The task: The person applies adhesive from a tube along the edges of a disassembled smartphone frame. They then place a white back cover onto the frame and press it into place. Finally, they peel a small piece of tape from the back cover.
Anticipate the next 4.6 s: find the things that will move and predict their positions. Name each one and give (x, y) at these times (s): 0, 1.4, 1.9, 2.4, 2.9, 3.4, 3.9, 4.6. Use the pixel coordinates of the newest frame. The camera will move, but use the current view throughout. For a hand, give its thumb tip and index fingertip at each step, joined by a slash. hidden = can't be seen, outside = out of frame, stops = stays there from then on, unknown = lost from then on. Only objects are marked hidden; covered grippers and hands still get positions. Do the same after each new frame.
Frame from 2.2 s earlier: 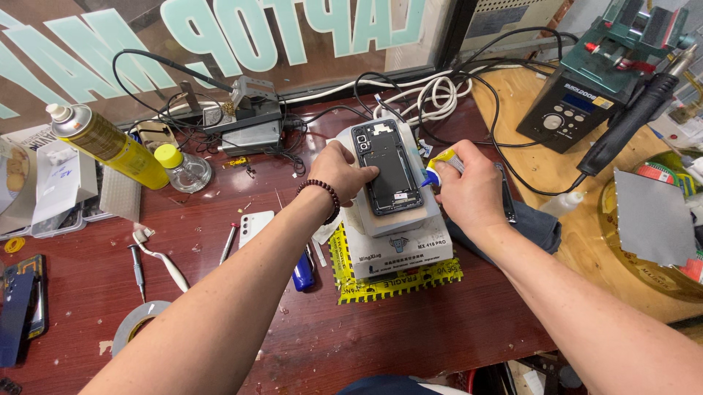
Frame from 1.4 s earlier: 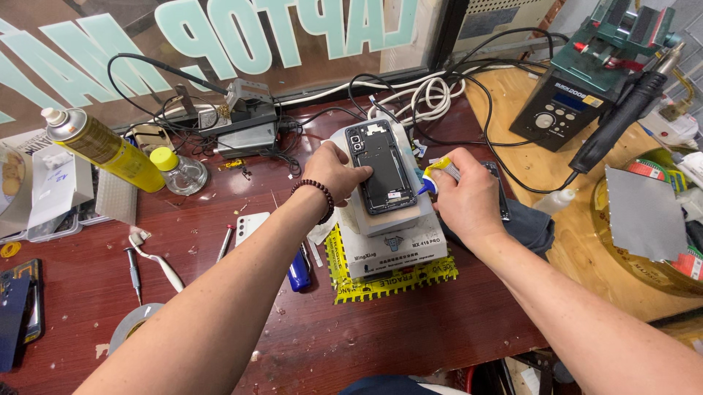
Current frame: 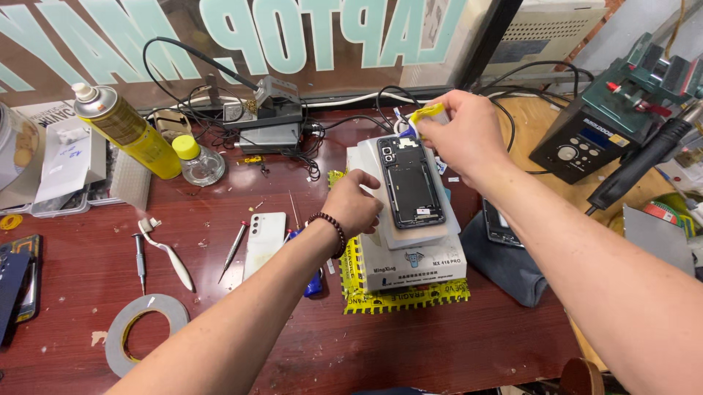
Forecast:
yellow adhesive tube with blue nozzle: (426, 116) (411, 124) (411, 125) (443, 130) (423, 142) (410, 154) (440, 173) (456, 139)
left hand: (381, 205)/(378, 187) (420, 240)/(388, 167) (420, 241)/(386, 166) (379, 146)/(378, 149) (380, 153)/(379, 153) (380, 154)/(380, 152) (372, 172)/(373, 172) (215, 127)/(207, 135)
right hand: (420, 125)/(422, 116) (405, 127)/(419, 128) (404, 128)/(416, 127) (439, 128)/(438, 123) (412, 143)/(413, 142) (403, 156)/(403, 155) (435, 170)/(432, 169) (448, 134)/(446, 130)

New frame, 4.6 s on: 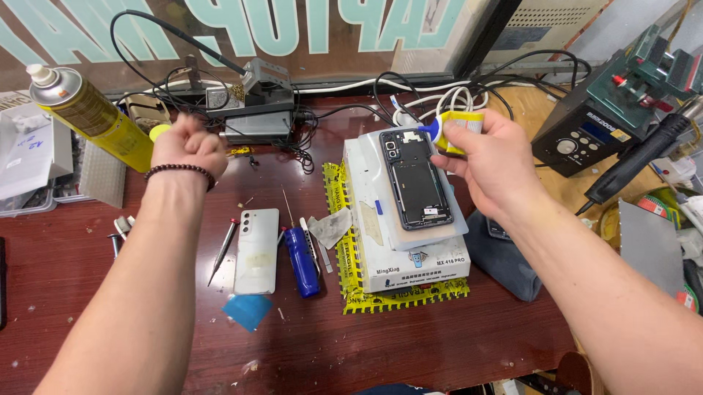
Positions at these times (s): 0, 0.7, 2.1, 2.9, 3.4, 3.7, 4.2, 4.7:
yellow adhesive tube with blue nozzle: (456, 128) (411, 123) (409, 121) (410, 124) (410, 126) (410, 127) (410, 132) (411, 136)
left hand: (195, 111)/(186, 120) (419, 239)/(377, 161) (418, 239)/(379, 162) (418, 241)/(380, 161) (417, 235)/(380, 160) stops
right hand: (447, 123)/(445, 119) (406, 121)/(417, 130) (403, 120)/(414, 125) (402, 124)/(411, 131) (403, 126)/(413, 134) (401, 128)/(412, 135) (403, 130)/(411, 135) (403, 135)/(410, 138)

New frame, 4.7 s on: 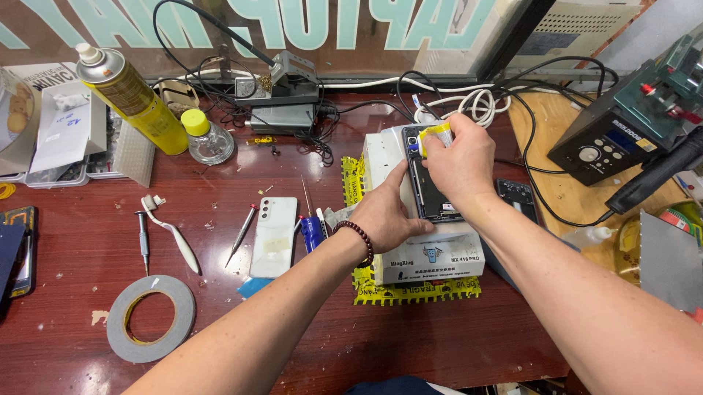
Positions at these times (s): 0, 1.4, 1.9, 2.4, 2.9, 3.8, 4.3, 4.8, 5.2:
yellow adhesive tube with blue nozzle: (434, 136) (434, 144) (435, 147) (435, 151) (436, 153) (437, 161) (439, 165) (440, 168) (439, 172)
right hand: (426, 135)/(432, 139) (428, 142)/(435, 147) (428, 145)/(434, 149) (428, 149)/(433, 151) (428, 154)/(433, 152) (431, 160)/(433, 158) (432, 163)/(437, 164) (430, 166)/(435, 168) (431, 170)/(436, 172)

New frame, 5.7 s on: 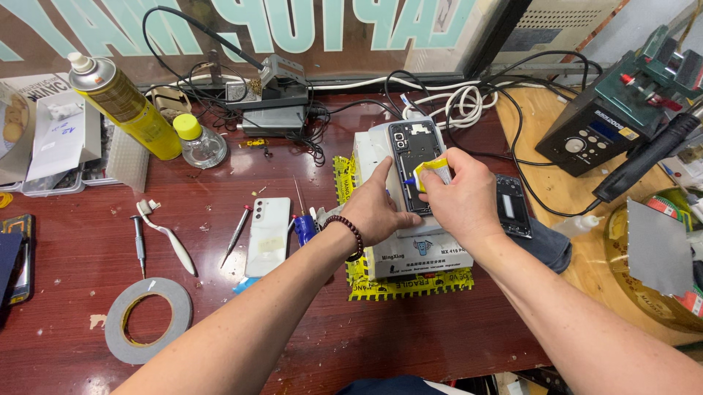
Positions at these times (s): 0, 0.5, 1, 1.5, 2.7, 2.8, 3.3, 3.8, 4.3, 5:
yellow adhesive tube with blue nozzle: (429, 172) (431, 177) (431, 180) (433, 183) (436, 192) (437, 192) (432, 181) (431, 188) (434, 194) (438, 195)
right hand: (421, 171)/(427, 172) (422, 174)/(426, 175) (424, 179)/(426, 178) (424, 183)/(427, 181) (427, 192)/(429, 190) (428, 193)/(430, 191) (424, 181)/(425, 178) (423, 188)/(423, 184) (426, 195)/(427, 191) (428, 197)/(428, 195)

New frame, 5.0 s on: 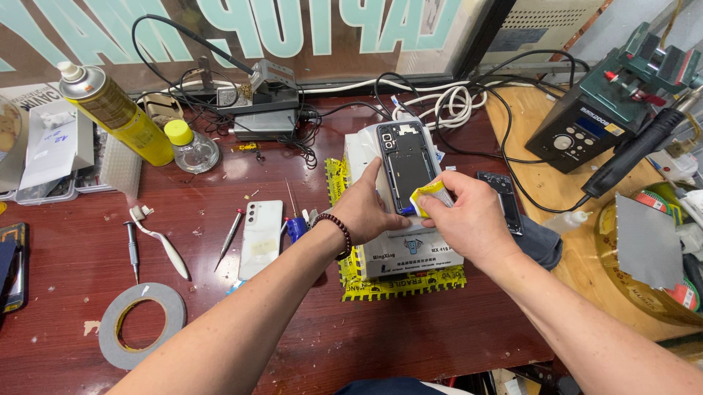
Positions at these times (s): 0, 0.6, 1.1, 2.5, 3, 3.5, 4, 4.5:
yellow adhesive tube with blue nozzle: (428, 195) (434, 197) (428, 196) (440, 197) (445, 195) (494, 188) (438, 246) (429, 241)
left hand: (406, 228)/(371, 156) (405, 228)/(370, 157) (405, 229)/(370, 157) (402, 231)/(368, 158) (401, 228)/(368, 155) (380, 210)/(354, 175) (419, 228)/(422, 240) (416, 228)/(420, 241)
right hand: (418, 197)/(419, 195) (426, 197)/(426, 197) (420, 197)/(421, 194) (431, 198)/(430, 196) (437, 196)/(437, 195) (491, 186)/(484, 181) (434, 232)/(433, 238) (427, 227)/(424, 238)

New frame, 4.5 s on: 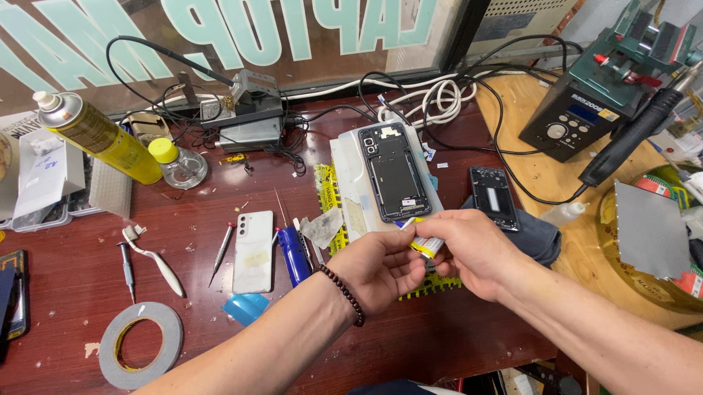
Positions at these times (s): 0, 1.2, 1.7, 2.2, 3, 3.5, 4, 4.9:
yellow adhesive tube with blue nozzle: (424, 239) (425, 238) (428, 238) (432, 236) (438, 236) (443, 235) (447, 233) (450, 229)
left hand: (410, 227)/(416, 240) (409, 229)/(418, 245) (413, 229)/(422, 244) (417, 228)/(425, 240) (423, 228)/(431, 239) (427, 228)/(438, 240) (429, 226)/(440, 235) (433, 220)/(444, 231)
right hand: (421, 225)/(419, 236) (418, 226)/(421, 235) (421, 228)/(423, 236) (429, 225)/(426, 231) (433, 225)/(436, 231) (439, 224)/(439, 231) (441, 222)/(442, 229) (445, 218)/(444, 224)

